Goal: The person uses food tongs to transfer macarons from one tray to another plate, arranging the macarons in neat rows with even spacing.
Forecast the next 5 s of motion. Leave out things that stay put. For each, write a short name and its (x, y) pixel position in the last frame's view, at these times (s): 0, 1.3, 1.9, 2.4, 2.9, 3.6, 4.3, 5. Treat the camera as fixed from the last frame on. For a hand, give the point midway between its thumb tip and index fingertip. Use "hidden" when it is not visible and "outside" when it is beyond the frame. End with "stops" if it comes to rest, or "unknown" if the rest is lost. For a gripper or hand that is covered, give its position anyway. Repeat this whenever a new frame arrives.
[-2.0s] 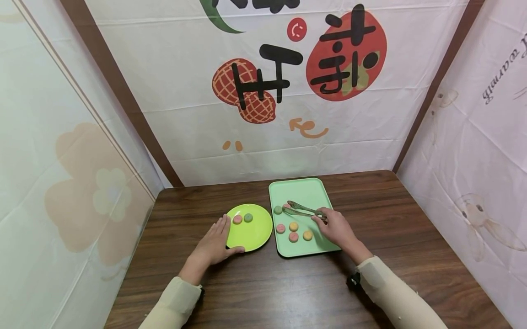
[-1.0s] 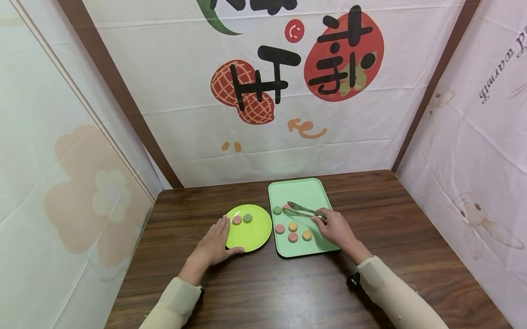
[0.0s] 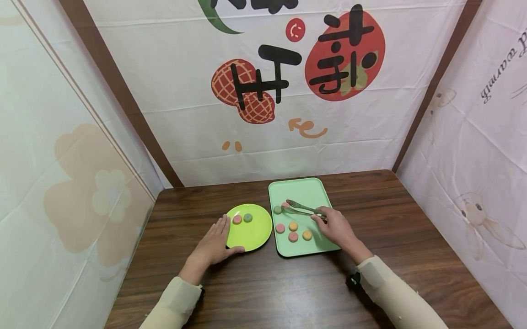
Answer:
metal food tongs: (303, 210) (295, 211) (288, 213) (284, 214) (280, 216) (277, 216) stops
pink macaron: (286, 206) (276, 208) (270, 211) (264, 212) (261, 214) stops
right hand: (301, 214) (293, 216) (287, 218) (282, 219) (278, 219) (275, 219) stops

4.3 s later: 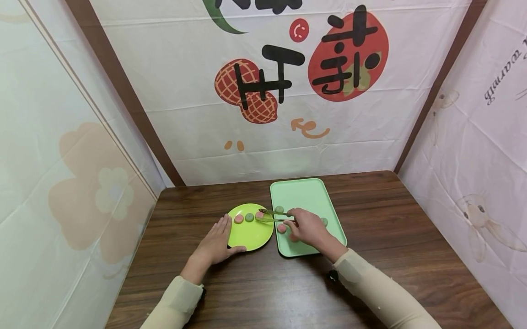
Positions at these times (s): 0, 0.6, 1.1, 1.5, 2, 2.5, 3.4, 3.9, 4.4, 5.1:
metal food tongs: (278, 216) (277, 216) (277, 216) (277, 216) (279, 216) (285, 213) (297, 212) stops
right hand: (275, 219) (275, 219) (275, 219) (275, 220) (277, 220) (283, 218) (295, 217) stops

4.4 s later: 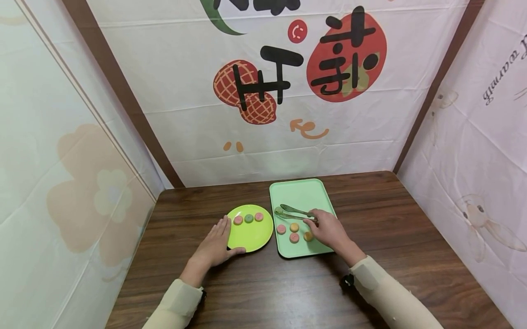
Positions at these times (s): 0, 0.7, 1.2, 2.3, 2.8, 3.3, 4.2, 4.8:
metal food tongs: (296, 214) (296, 214) (296, 214) (297, 214) (296, 213) (296, 213) (289, 214) (283, 217)
green macaron: (279, 210) (279, 210) (279, 210) (279, 210) (279, 211) (279, 210) (270, 213) (263, 214)
right hand: (294, 218) (295, 219) (295, 219) (294, 218) (294, 217) (295, 217) (288, 219) (282, 222)

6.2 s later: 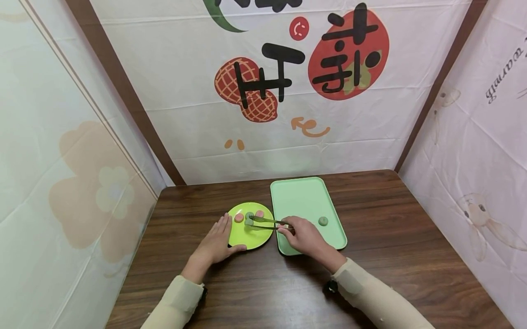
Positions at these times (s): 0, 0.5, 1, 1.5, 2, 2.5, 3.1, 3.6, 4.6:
metal food tongs: (268, 224) (264, 227) (260, 227) (259, 227) (260, 227) (264, 225) (272, 221) (279, 218) (295, 215)
green macaron: (249, 222) (243, 226) (241, 227) stops
right hand: (268, 227) (265, 233) (259, 229) (258, 229) (257, 229) (264, 230) (270, 226) (279, 223) (295, 220)

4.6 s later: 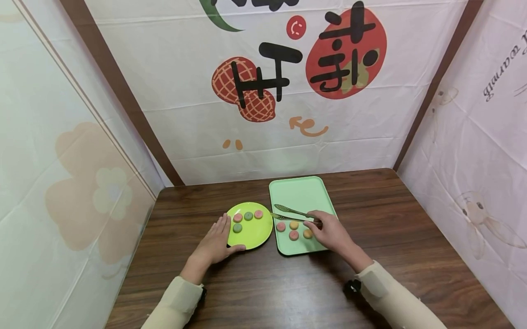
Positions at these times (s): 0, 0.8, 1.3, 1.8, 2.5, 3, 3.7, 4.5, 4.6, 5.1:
metal food tongs: (294, 215) (300, 222) (300, 225) (300, 226) (300, 226) (300, 226) (299, 223) (290, 222) (289, 221) (283, 221)
pink macaron: (281, 227) (281, 227) (281, 227) (281, 227) (281, 226) (281, 226) (280, 222) (271, 221) (270, 221) (263, 222)
right hand: (293, 220) (300, 226) (300, 228) (300, 230) (300, 230) (300, 230) (299, 226) (290, 224) (289, 224) (283, 226)

